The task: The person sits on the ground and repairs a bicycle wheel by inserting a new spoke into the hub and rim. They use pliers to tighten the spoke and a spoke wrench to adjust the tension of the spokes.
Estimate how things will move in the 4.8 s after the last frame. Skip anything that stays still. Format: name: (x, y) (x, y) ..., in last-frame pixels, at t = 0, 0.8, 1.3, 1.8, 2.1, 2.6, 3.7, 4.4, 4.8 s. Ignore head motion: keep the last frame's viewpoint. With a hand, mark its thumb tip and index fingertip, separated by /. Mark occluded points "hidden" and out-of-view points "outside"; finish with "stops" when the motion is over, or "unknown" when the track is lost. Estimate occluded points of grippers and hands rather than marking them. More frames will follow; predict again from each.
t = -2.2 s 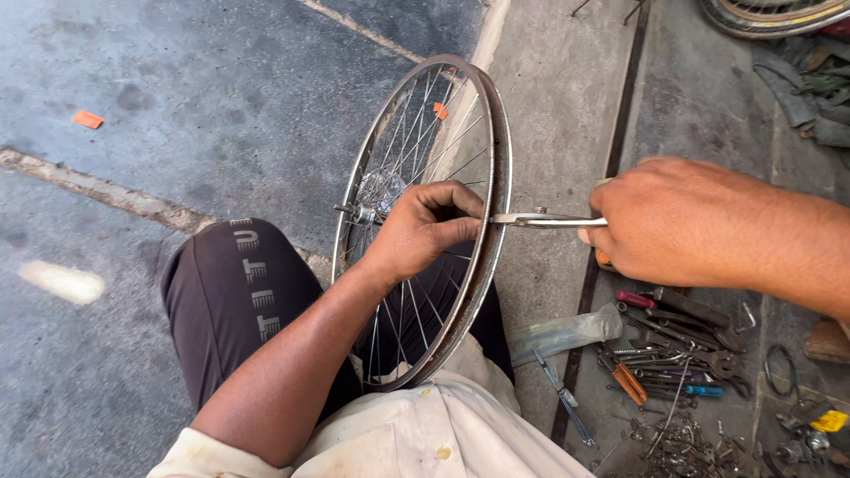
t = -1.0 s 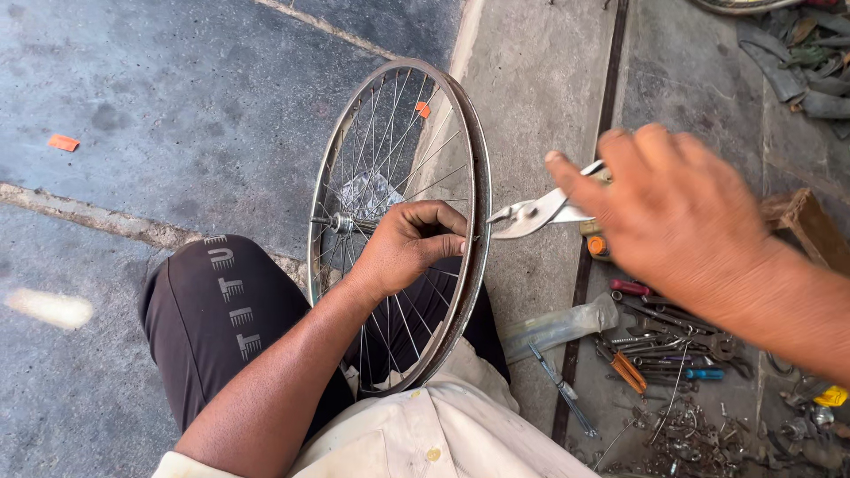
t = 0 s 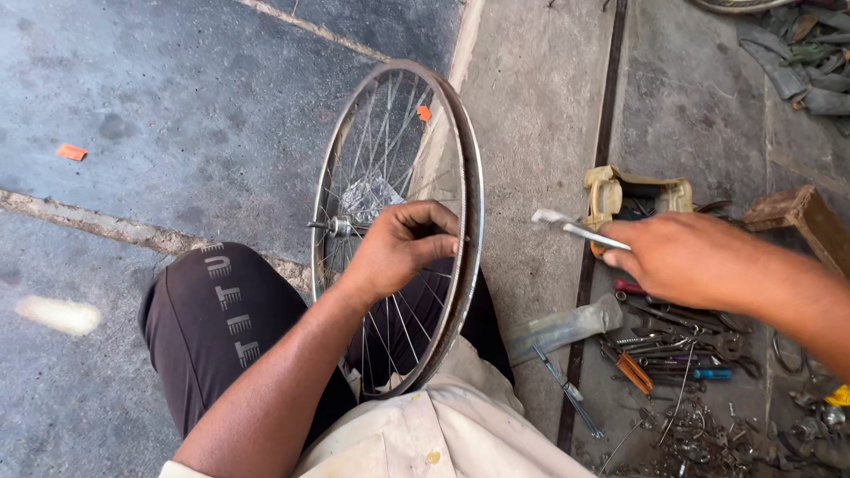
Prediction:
spoked bicycle wheel: (393, 227) (370, 203) (373, 192) (378, 201) (384, 183) (348, 179) (299, 234) stops
metal pliers: (579, 230) (517, 289) (528, 281) stops
round metal spoke wrench: hidden hidden hidden hidden hidden hidden (278, 238) (241, 259) (240, 253)
left hand: (462, 244)/(461, 238) (360, 191)/(368, 173) (326, 203)/(329, 180) (326, 217)/(299, 170) (347, 214)/(312, 170) (301, 219)/(282, 168) (210, 241)/(207, 222) stops
right hand: (602, 263)/(609, 254) (495, 318)/(497, 307) (549, 336)/(557, 329) (505, 342)/(498, 325) (479, 303)/(463, 285) (495, 309)/(492, 293) (274, 267)/(279, 236) (247, 248)/(230, 233) (246, 238)/(226, 225)

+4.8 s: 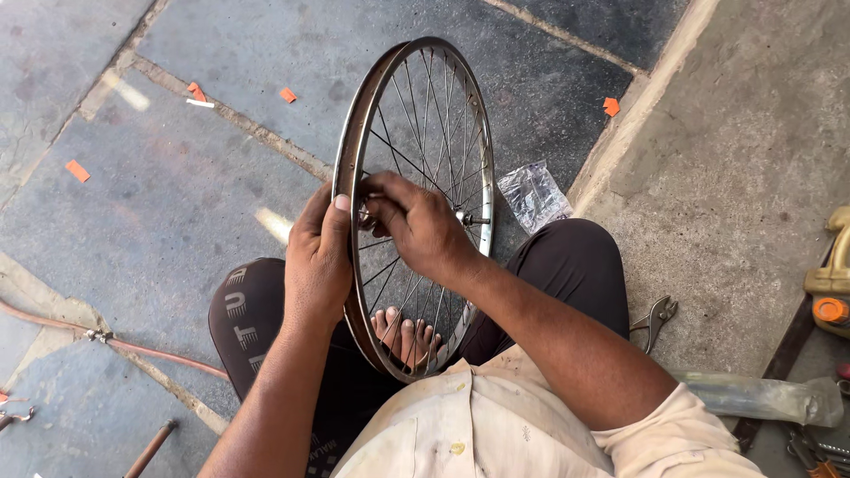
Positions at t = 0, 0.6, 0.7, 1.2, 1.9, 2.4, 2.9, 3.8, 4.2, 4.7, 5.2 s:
spoked bicycle wheel: (417, 210) (414, 212) (413, 216) (419, 243) (424, 252) (410, 254) (427, 244) (427, 186) (508, 243) (586, 271) (576, 265)
round metal spoke wrench: (365, 215) (366, 216) (366, 219) (368, 232) (385, 242) (379, 229) (488, 200) (396, 119) (496, 197) (585, 241) (553, 232)
left hand: (341, 201)/(349, 181) (339, 204)/(345, 185) (339, 206)/(347, 189) (343, 221)/(347, 199) (359, 227)/(355, 198) (352, 227)/(356, 195) (404, 239)/(359, 195) (205, 292)/(237, 251) (322, 273)/(349, 256) (397, 294)/(417, 287) (403, 312)/(417, 302)
right hand: (371, 203)/(360, 190) (372, 224)/(373, 207) (369, 229)/(373, 210) (363, 254)/(376, 224) (363, 241)/(373, 213) (381, 242)/(381, 224) (474, 205)/(479, 199) (390, 151)/(415, 130) (493, 215)/(508, 195) (578, 260)/(600, 243) (553, 252)/(566, 232)

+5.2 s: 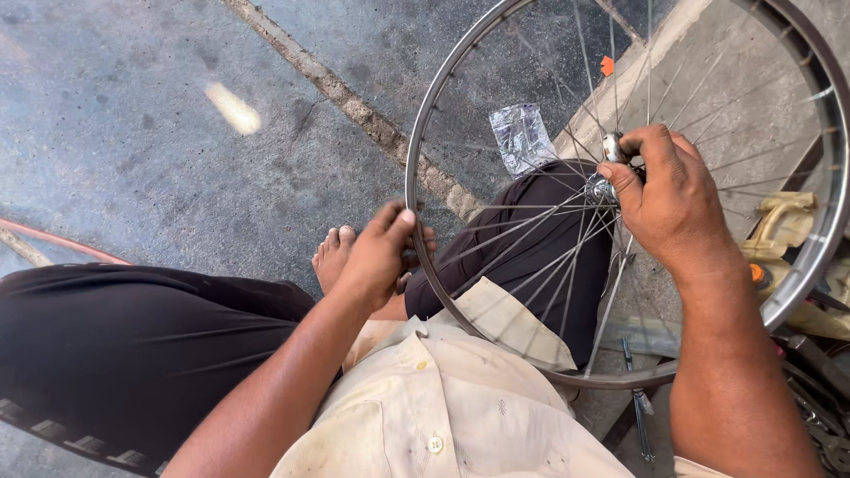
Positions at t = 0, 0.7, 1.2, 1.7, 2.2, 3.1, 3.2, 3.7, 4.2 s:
spoked bicycle wheel: (619, 186) (603, 184) (608, 182) (608, 180) (604, 180) (600, 183) (599, 184) (608, 181) (608, 180)
round metal spoke wrench: (612, 147) (478, 240) (474, 242) (479, 240) (480, 238) (483, 239) (480, 242) (449, 251) (447, 251)
left hand: (409, 216)/(420, 211) (455, 156)/(447, 162) (456, 160)/(449, 159) (456, 161)/(450, 158) (454, 162)/(448, 158) (454, 161)/(448, 158) (454, 161)/(449, 158) (449, 164)/(444, 160) (445, 171)/(444, 164)
right hand: (604, 168)/(629, 148) (471, 264)/(477, 241) (466, 268)/(474, 243) (472, 265)/(476, 244) (474, 264)/(481, 238) (471, 264)/(482, 237) (469, 265)/(480, 232) (450, 243)/(447, 232) (452, 266)/(448, 229)

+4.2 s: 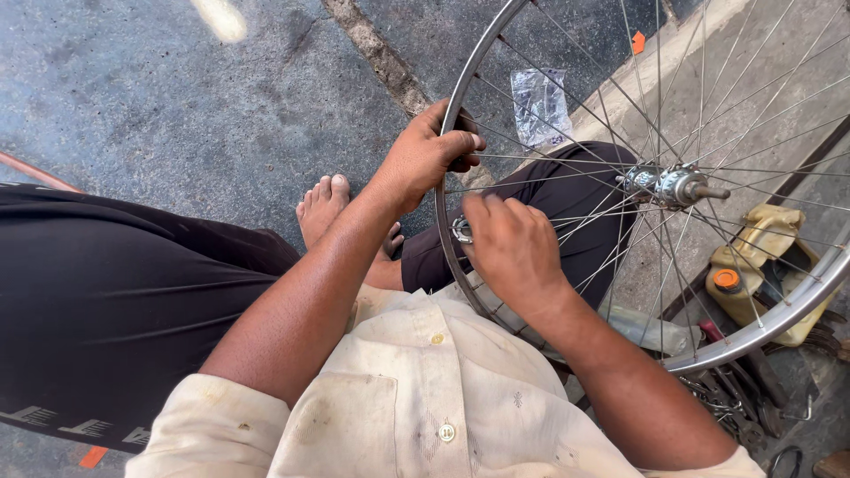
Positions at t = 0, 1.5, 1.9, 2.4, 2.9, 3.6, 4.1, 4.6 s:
round metal spoke wrench: (464, 230) (466, 232) (468, 229) (465, 234) (470, 226) (480, 212) (461, 224) (467, 233)
left hand: (474, 138)/(472, 130) (476, 143)/(480, 119) (476, 146)/(481, 121) (473, 144)/(480, 118) (482, 125)/(477, 114) (480, 122)/(472, 123) (484, 122)/(473, 130) (486, 126)/(477, 130)
right hand: (465, 247)/(470, 207) (477, 231)/(475, 214) (468, 254)/(476, 228) (471, 244)/(474, 218) (465, 253)/(467, 249) (489, 222)/(489, 204) (467, 230)/(470, 215) (466, 253)/(474, 220)

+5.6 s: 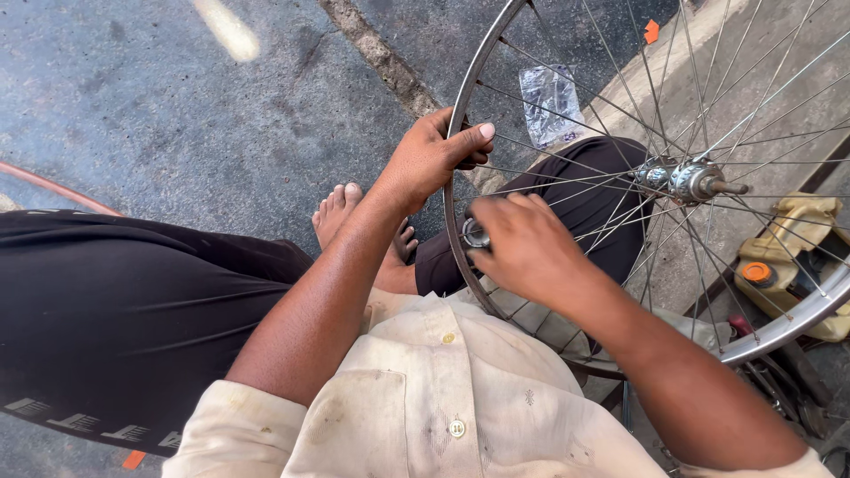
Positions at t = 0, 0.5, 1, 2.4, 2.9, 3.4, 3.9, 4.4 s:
round metal spoke wrench: (475, 232) (474, 238) (485, 263) (476, 237) (479, 242) (477, 236) (477, 239) (477, 246)
left hand: (489, 129)/(482, 133) (493, 136)/(482, 141) (477, 146)/(482, 108) (476, 153)/(482, 117) stops
right hand: (474, 255)/(477, 217) (476, 256)/(480, 225) (500, 271)/(490, 246) (484, 262)/(484, 233) (483, 266)/(475, 219) (485, 257)/(484, 236) (480, 265)/(483, 234) (480, 263)/(481, 228)

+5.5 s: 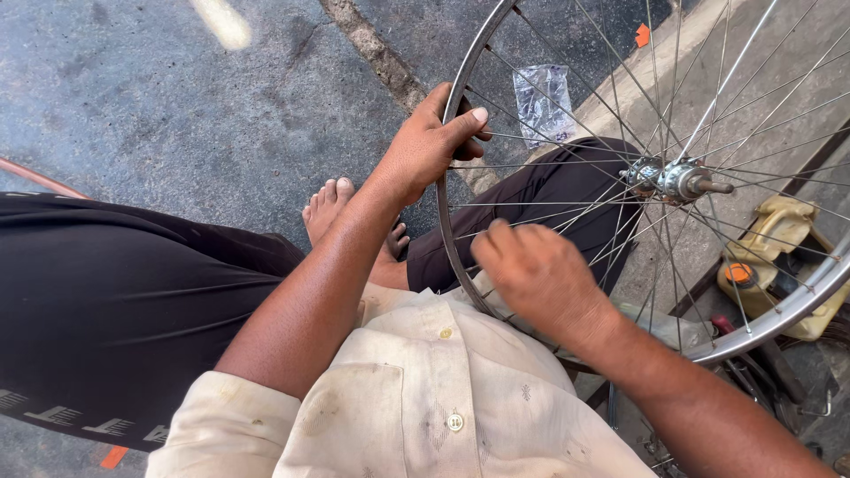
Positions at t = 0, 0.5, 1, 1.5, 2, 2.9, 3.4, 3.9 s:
spoked bicycle wheel: (664, 175) (675, 178) (678, 181) (684, 182) stops
left hand: (483, 112)/(474, 109) (480, 123)/(477, 109) (480, 128)/(479, 113) (483, 130)/(482, 115) stops
right hand: (496, 259)/(488, 243) (489, 241)/(485, 228) (478, 259)/(480, 233) (485, 270)/(490, 236) stops

